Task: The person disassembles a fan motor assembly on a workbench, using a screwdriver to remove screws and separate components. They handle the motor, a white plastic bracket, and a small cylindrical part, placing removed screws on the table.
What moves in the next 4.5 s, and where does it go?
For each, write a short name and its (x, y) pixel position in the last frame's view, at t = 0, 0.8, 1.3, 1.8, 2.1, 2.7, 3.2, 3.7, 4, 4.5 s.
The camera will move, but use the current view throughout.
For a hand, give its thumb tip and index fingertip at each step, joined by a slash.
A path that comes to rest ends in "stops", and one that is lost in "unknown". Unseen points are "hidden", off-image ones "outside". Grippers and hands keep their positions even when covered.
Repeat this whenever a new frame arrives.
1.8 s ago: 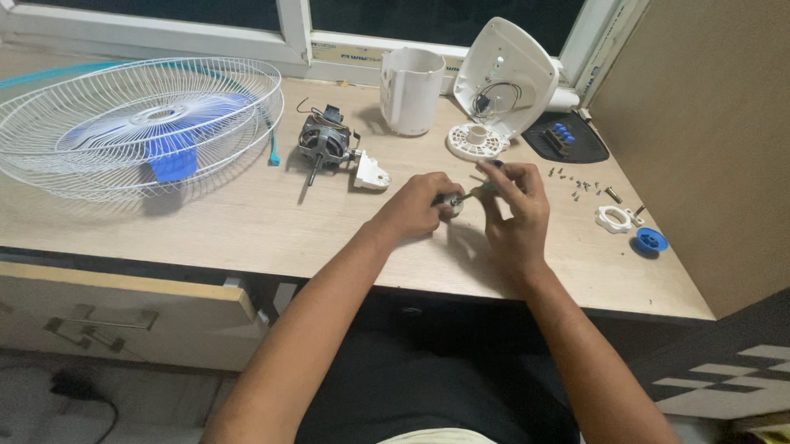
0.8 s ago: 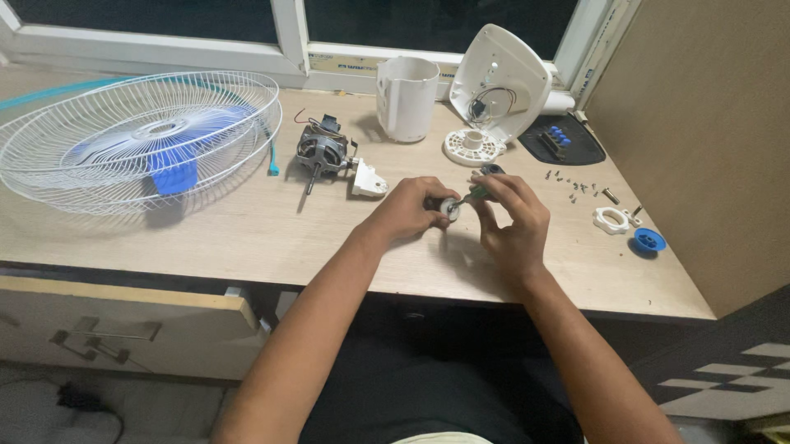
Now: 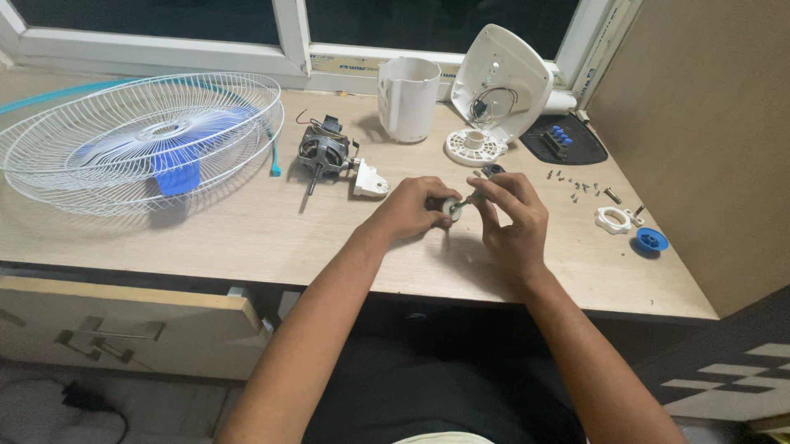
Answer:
green-handled screwdriver: (476, 196) (478, 197) (479, 195) (485, 192) (501, 186) (482, 208) (481, 211) hidden hidden hidden
small cylindrical gear part with white end: (449, 208) (448, 209) (448, 208) (449, 208) (450, 207) (444, 193) (447, 200) (453, 207) stops
left hand: (449, 221)/(461, 199) (450, 221)/(461, 199) (452, 219)/(463, 198) (450, 220)/(461, 200) (451, 221)/(462, 199) (448, 204)/(458, 185) (453, 215)/(463, 192) (455, 222)/(466, 195) stops
right hand: (473, 196)/(471, 176) (474, 196)/(478, 180) (479, 195)/(479, 177) (492, 189)/(490, 164) (500, 185)/(507, 176) (482, 216)/(494, 213) (464, 217)/(461, 198) (461, 220)/(459, 208) stops

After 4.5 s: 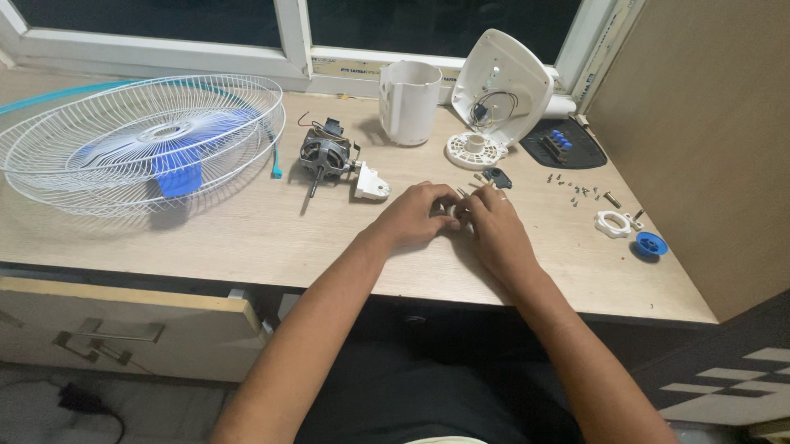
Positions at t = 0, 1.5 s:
left hand: (459, 227)/(461, 207) (453, 186)/(448, 208)

